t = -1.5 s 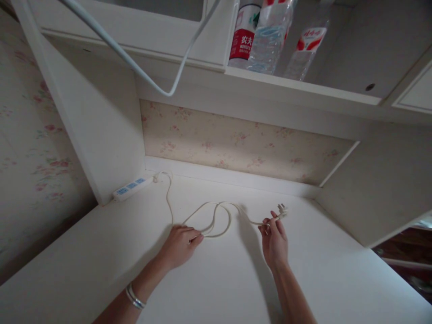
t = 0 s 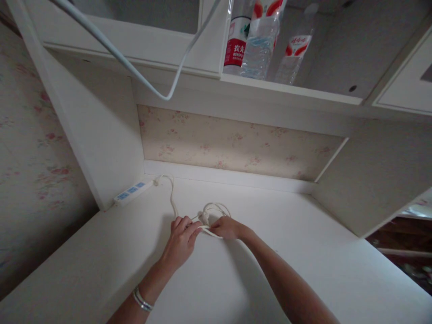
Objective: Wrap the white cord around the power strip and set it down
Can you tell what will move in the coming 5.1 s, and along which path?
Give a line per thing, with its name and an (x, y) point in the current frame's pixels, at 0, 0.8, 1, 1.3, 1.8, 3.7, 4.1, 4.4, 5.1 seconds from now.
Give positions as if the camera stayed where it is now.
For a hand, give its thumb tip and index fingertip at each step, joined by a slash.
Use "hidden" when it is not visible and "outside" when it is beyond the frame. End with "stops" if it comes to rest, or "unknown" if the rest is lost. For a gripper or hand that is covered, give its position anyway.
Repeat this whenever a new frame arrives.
white power cord with plug: (209, 219) (204, 226) (204, 227) (204, 226) (211, 227) (229, 233) (235, 232) (239, 243) (234, 246)
left hand: (201, 230)/(203, 227) (192, 218)/(192, 219) (189, 215)/(189, 218) (189, 215)/(189, 220) (192, 216)/(194, 220) (172, 198)/(174, 210) (211, 201)/(214, 200) (242, 229)/(238, 210) (217, 210)/(222, 194)
right hand: (212, 231)/(218, 239) (218, 237)/(211, 233) (220, 238)/(209, 238) (220, 237)/(212, 237) (228, 222)/(219, 216) (378, 206)/(390, 218) (259, 174)/(255, 178) (214, 148)/(216, 152) (232, 183)/(234, 187)

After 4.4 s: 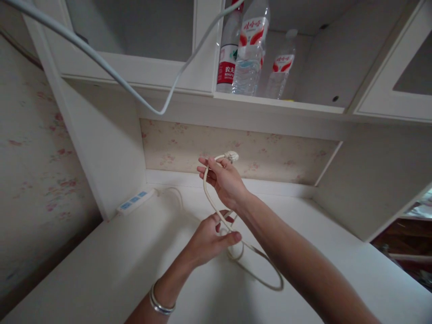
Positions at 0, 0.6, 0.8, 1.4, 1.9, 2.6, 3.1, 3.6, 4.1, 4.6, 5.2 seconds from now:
white power cord with plug: (235, 248) (232, 252) (232, 251) (218, 244) (227, 241) (221, 219) (222, 216) (222, 230) (213, 233) (204, 229) (201, 228)
left hand: (238, 234)/(235, 215) (214, 216)/(219, 200) (216, 213)/(223, 201) (211, 208)/(212, 206) (206, 218)/(203, 217) (173, 206)/(169, 220) (189, 197)/(194, 195) (205, 209)/(219, 219) (201, 228)/(201, 212) (194, 224)/(194, 212) (189, 222)/(190, 217)
right hand: (210, 157)/(211, 161) (229, 189)/(232, 193) (227, 202)/(229, 210) (222, 227)/(220, 213) (236, 215)/(240, 228) (301, 215)/(298, 219) (263, 224)/(275, 232) (215, 198)/(211, 210) (209, 201)/(207, 215) (212, 217)/(208, 223) (211, 227)/(212, 221)

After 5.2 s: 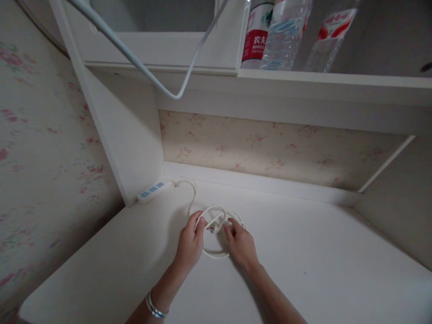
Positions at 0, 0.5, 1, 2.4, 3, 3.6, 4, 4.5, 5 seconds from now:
white power cord with plug: (215, 227) (217, 227) (226, 229) (221, 247) (249, 237) (231, 227) (209, 239) (234, 240) (261, 233)
left hand: (203, 220)/(204, 214) (205, 221)/(207, 216) (215, 231)/(218, 238) (197, 214)/(201, 212) (199, 217)/(192, 233) (208, 220)/(209, 220) (221, 254)/(225, 225) (218, 249)/(216, 251) (215, 225)/(208, 239)

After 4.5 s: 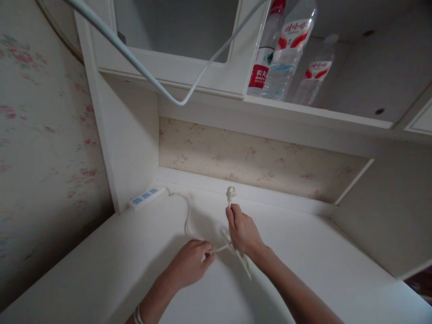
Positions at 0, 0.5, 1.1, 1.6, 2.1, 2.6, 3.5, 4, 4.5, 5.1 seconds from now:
white power cord with plug: (231, 248) (257, 241) (230, 252) (216, 257) (211, 256) (212, 269) (247, 249) (274, 245) (241, 261) (213, 264)
left hand: (215, 258)/(212, 259) (213, 233)/(205, 247) (223, 251)/(221, 233) (210, 241)/(214, 224) (200, 226)/(202, 220) (199, 225)/(201, 218) (194, 220)/(184, 238) (206, 244)/(198, 253) (206, 218)/(211, 226) (212, 240)/(214, 238)
right hand: (228, 210)/(228, 214) (254, 206)/(249, 213) (203, 181)/(203, 187) (224, 196)/(223, 204) (229, 232)/(225, 237) (235, 240)/(220, 224) (316, 231)/(317, 237) (351, 222)/(346, 221) (270, 218)/(263, 220) (207, 203)/(208, 217)

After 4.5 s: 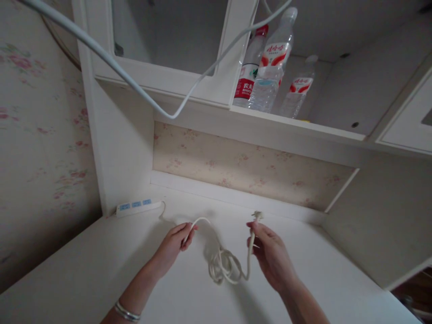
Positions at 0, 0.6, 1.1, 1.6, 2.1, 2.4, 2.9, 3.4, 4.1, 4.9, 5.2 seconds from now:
white power cord with plug: (223, 265) (196, 267) (192, 255) (194, 252) (193, 245) (193, 259) (196, 263) (197, 260) (258, 250) (216, 255) (204, 265)
left hand: (192, 221)/(198, 230) (197, 244)/(199, 241) (189, 239)/(193, 223) (189, 239)/(193, 228) (191, 239)/(195, 237) (195, 242)/(199, 235) (194, 242)/(196, 231) (192, 241)/(188, 235) (182, 235)/(179, 240) (204, 246)/(209, 236) (198, 234)/(200, 229)
right hand: (253, 222)/(248, 224) (193, 206)/(194, 221) (203, 219)/(197, 228) (211, 234)/(212, 231) (200, 242)/(199, 233) (208, 236)/(203, 236) (218, 235)/(213, 242) (228, 242)/(225, 251) (327, 267)/(323, 267) (203, 214)/(203, 229) (202, 201)/(201, 212)

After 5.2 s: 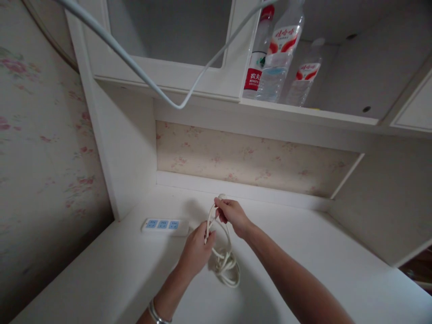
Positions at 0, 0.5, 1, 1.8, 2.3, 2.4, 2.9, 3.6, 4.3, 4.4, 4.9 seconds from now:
white power cord with plug: (225, 262) (224, 264) (223, 264) (221, 260) (230, 255) (243, 240) (244, 239) (228, 248) (219, 258) (214, 245) (216, 240)
white power strip with blue sockets: (164, 226) (164, 226) (164, 226) (164, 226) (162, 220) (157, 218) (159, 223) stops
left hand: (214, 232)/(215, 226) (209, 231)/(213, 216) (209, 231)/(211, 216) (210, 230)/(214, 221) (204, 227)/(199, 227) (195, 221)/(188, 228) (196, 216)/(195, 226) (213, 239)/(219, 227) (212, 235)/(215, 222) (209, 232)/(212, 222) (210, 229)/(213, 227)
right hand: (215, 199)/(215, 210) (218, 208)/(217, 217) (219, 236)/(215, 230) (215, 227)/(210, 220) (248, 229)/(250, 238) (270, 232)/(274, 241) (293, 292)/(285, 301) (213, 220)/(217, 233) (216, 219)/(215, 229) (218, 234)/(216, 242) (217, 234)/(216, 228)

